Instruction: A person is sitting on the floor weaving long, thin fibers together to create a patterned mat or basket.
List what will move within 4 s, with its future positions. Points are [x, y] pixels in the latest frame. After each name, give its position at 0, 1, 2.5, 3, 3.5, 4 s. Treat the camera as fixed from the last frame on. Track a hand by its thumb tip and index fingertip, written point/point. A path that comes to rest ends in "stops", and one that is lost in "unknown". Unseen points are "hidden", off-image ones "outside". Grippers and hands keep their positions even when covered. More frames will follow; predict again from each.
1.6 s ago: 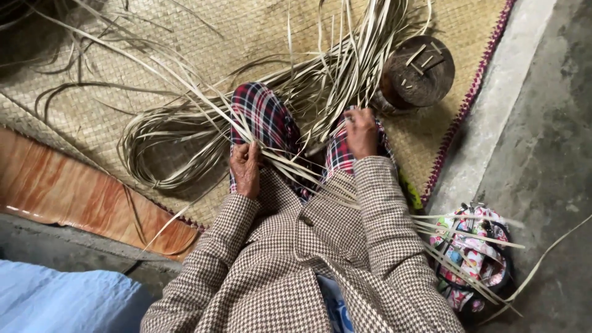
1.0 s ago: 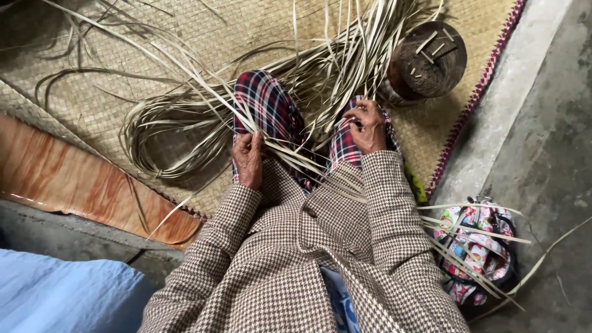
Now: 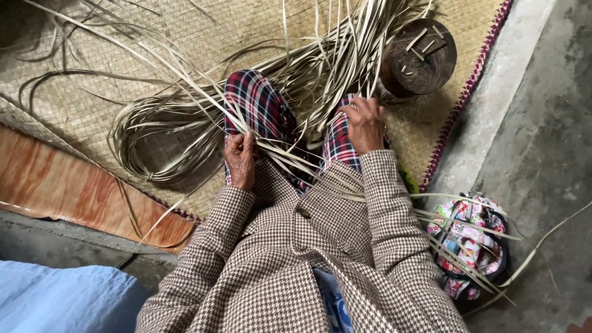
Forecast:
right hand: [353, 115]/[344, 110] [334, 105]/[331, 100] [326, 103]/[326, 102] [324, 105]/[323, 102] [316, 110]/[326, 104] [377, 94]/[371, 92]

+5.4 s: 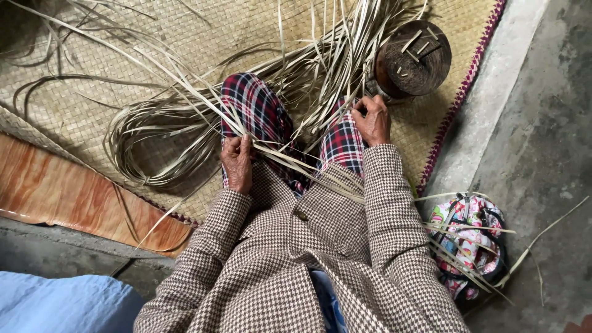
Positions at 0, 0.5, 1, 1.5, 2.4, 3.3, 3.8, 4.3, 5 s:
right hand: [355, 113]/[358, 111] [354, 112]/[357, 111] [354, 112]/[358, 113] [364, 106]/[362, 100] [360, 117]/[361, 115] [336, 122]/[341, 121] [349, 112]/[356, 116] [324, 101]/[320, 83] [350, 90]/[358, 79]

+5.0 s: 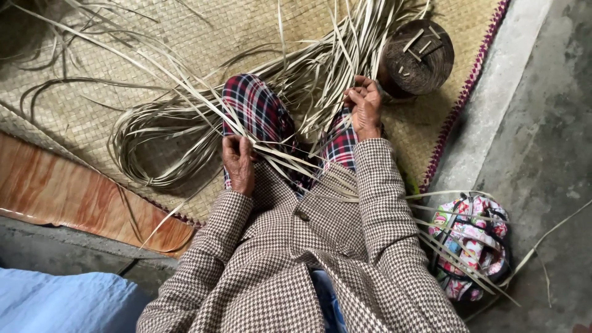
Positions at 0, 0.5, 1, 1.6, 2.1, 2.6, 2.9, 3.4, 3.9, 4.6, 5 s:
left hand: [245, 137]/[244, 139] [247, 138]/[238, 137] [313, 123]/[313, 116] [325, 111]/[326, 107] [325, 98]/[325, 100] [332, 106]/[332, 104] [323, 104]/[322, 102] [317, 104]/[317, 101] [327, 125]/[327, 117] [339, 125]/[334, 121] [319, 109]/[320, 114]
right hand: [351, 90]/[359, 78] [354, 89]/[361, 82] [360, 91]/[366, 84] [364, 91]/[369, 83] [378, 87]/[372, 82] [372, 87]/[365, 91] [365, 90]/[363, 97] [338, 120]/[332, 119] [361, 119]/[359, 109] [341, 117]/[337, 105] [378, 117]/[375, 112]

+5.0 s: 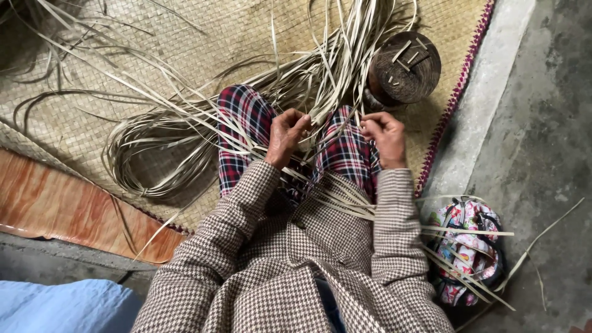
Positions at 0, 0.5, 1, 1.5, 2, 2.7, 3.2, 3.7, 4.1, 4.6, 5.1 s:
single long palm strip: [319, 118] [313, 131] [307, 148] [263, 147] [236, 139] [260, 140] [253, 153] [272, 174] [271, 174] [209, 148] [223, 150]
left hand: [310, 117]/[311, 122] [309, 127]/[308, 128] [300, 164]/[301, 165] [191, 194]/[191, 198] [68, 192]/[69, 197] [104, 176]/[104, 184] [270, 177]/[262, 178] [255, 175]/[258, 179] [263, 174]/[264, 177] [59, 205]/[31, 214] [171, 155]/[170, 149]
right hand: [366, 123]/[364, 119] [323, 134]/[314, 138] [317, 129]/[313, 133] [328, 106]/[330, 110] [367, 96]/[364, 94] [365, 99]/[361, 112] [259, 167]/[248, 160] [287, 170]/[281, 172] [278, 174]/[277, 172] [332, 107]/[334, 114] [254, 143]/[254, 142]

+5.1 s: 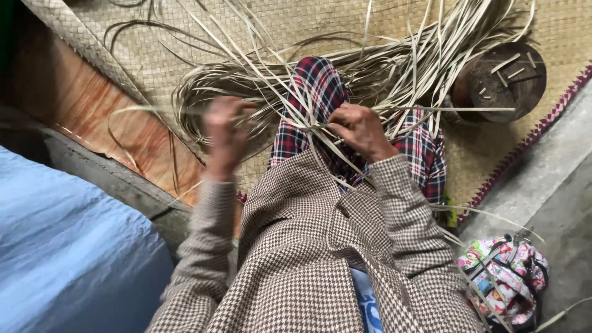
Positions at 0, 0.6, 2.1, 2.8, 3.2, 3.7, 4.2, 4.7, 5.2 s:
single long palm strip: [301, 122] [308, 123] [330, 126] [337, 109] [325, 121] [312, 124] [315, 128] [318, 129] hidden
left hand: [252, 112]/[254, 106] [308, 129]/[303, 130] [305, 131]/[304, 129] [305, 134]/[305, 130] [309, 134]/[305, 132] [307, 131]/[305, 130] [318, 136]/[314, 135] [314, 131]/[310, 132] [311, 139]/[323, 137]
right hand: [331, 125]/[332, 123] [313, 124]/[316, 121] [366, 115]/[369, 114] [415, 95]/[427, 106] [319, 139]/[322, 130] [325, 122]/[328, 122] [317, 131]/[318, 123] [336, 127]/[335, 128] [310, 162]/[320, 169]

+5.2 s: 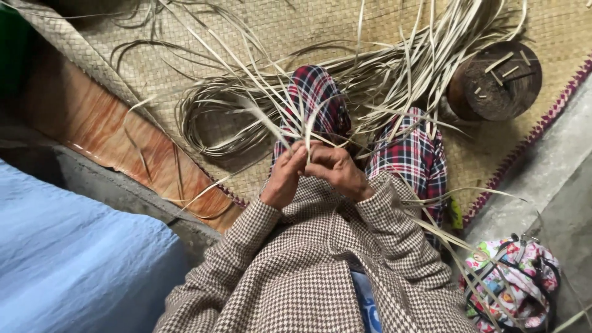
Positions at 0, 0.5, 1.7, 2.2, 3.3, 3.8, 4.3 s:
bunch of interwoven palm strips: [306, 146] [302, 141] [301, 139] [300, 136] [299, 139] [319, 138] [308, 134]
left hand: [302, 148]/[315, 146] [279, 116]/[286, 121] [213, 96]/[219, 96] [219, 98]/[224, 100] [174, 90]/[160, 92] [318, 135]/[319, 136] [304, 125]/[304, 127]
right hand: [300, 170]/[311, 177] [324, 168]/[322, 167] [412, 157]/[408, 159] [418, 155]/[414, 154] [369, 132]/[375, 130] [325, 134]/[331, 132] [436, 90]/[432, 92]

